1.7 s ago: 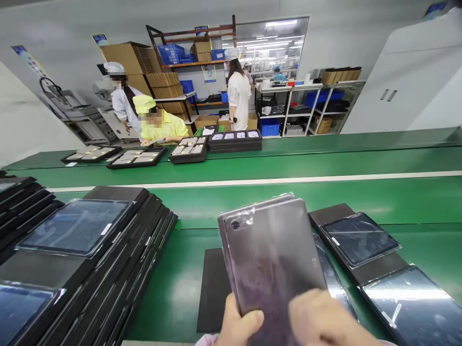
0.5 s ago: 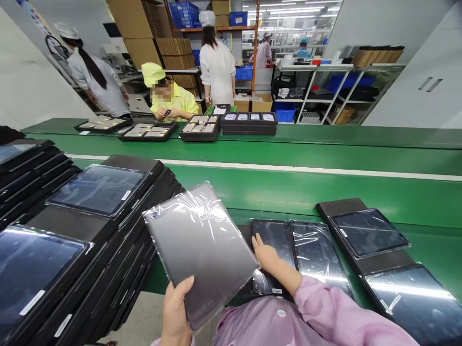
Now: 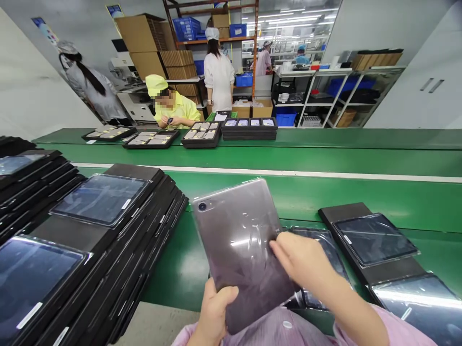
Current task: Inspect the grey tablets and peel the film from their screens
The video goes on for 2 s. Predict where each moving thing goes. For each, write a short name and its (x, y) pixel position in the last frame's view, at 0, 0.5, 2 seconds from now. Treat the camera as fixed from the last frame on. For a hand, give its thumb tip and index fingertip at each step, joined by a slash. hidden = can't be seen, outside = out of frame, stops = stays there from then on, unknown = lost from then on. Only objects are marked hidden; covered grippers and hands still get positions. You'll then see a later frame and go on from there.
grey tablet: (244, 254) (275, 253) hidden
left hand: (238, 289)/(233, 277) (252, 296)/(250, 285) unknown
right hand: (269, 250)/(278, 267) (253, 329)/(244, 335) (282, 258)/(287, 238)

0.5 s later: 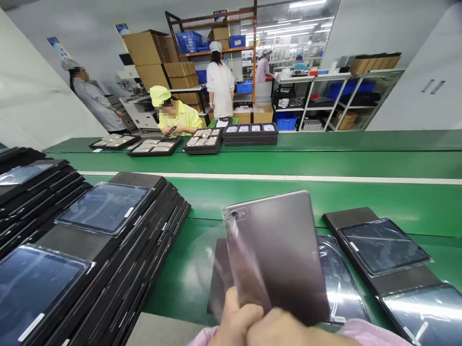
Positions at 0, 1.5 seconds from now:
right hand: (255, 343)/outside (286, 265)/(290, 245)

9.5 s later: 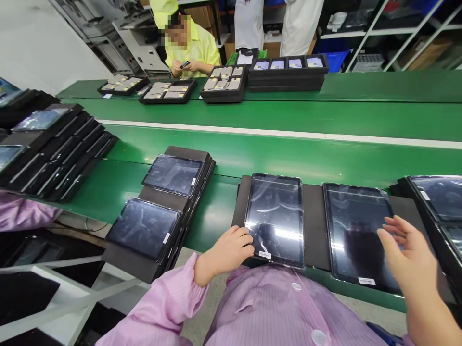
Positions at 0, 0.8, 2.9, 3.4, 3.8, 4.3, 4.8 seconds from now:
grey tablet: (362, 235) (362, 235) (372, 226) (389, 211) outside stops
clear screen film: (275, 219) (242, 193) (285, 193) stops
clear screen film: (362, 235) (362, 235) (362, 235) (384, 210) (376, 242) (343, 220) (365, 167)
left hand: (251, 252)/(249, 255) (221, 218)/(218, 223) (329, 249)/(337, 236) (461, 199)/outside unknown

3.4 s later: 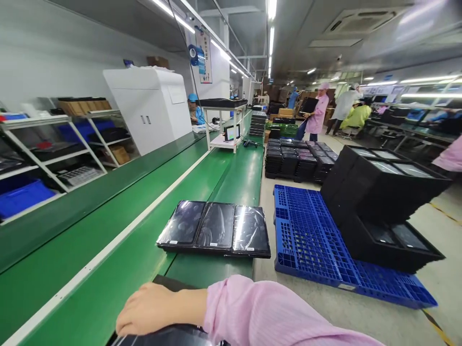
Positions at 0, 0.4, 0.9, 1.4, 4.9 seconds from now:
grey tablet: (170, 336) outside outside outside hidden
clear screen film: (170, 336) outside outside (111, 340) hidden
right hand: (118, 338)/(123, 338) outside outside (140, 308)/(147, 310) unknown

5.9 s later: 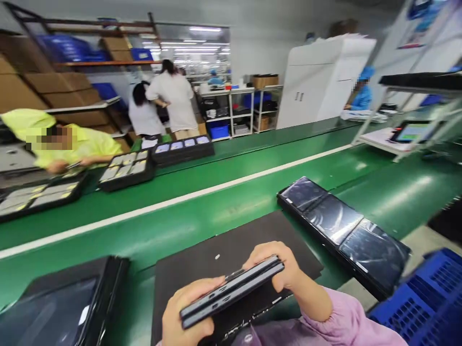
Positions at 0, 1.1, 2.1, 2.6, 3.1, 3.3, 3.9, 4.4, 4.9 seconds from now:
grey tablet: (231, 286) (243, 302) (235, 297) (225, 277) (224, 274) (223, 274) (225, 278) (227, 283) (230, 294)
grey tablet: (234, 297) (247, 315) (243, 294) (231, 274) (229, 272) (229, 272) (231, 276) (233, 281) (237, 291)
left hand: (213, 331)/(216, 292) outside/(226, 306) (214, 234)/(212, 221) (213, 232)/(211, 224) (213, 232)/(211, 224) (213, 235)/(211, 225) (216, 239)/(212, 223) stops
right hand: (280, 298)/(250, 267) (293, 324)/(261, 281) (223, 251)/(225, 259) (217, 232)/(213, 225) (215, 232)/(212, 226) (217, 234)/(214, 226) stops

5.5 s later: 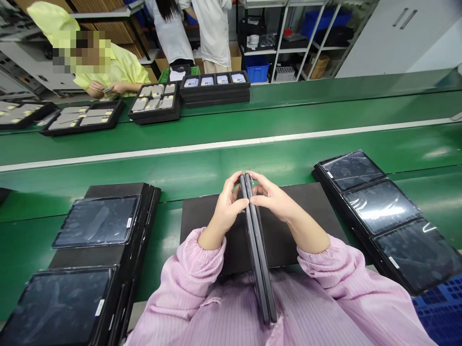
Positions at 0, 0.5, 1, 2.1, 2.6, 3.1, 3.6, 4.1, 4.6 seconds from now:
grey tablet: (254, 248) (255, 249) (255, 249) hidden hidden (236, 189) (243, 227) (242, 224) (241, 222)
grey tablet: (261, 248) (262, 249) (262, 249) hidden hidden (242, 184) (248, 231) (248, 227) (247, 225)

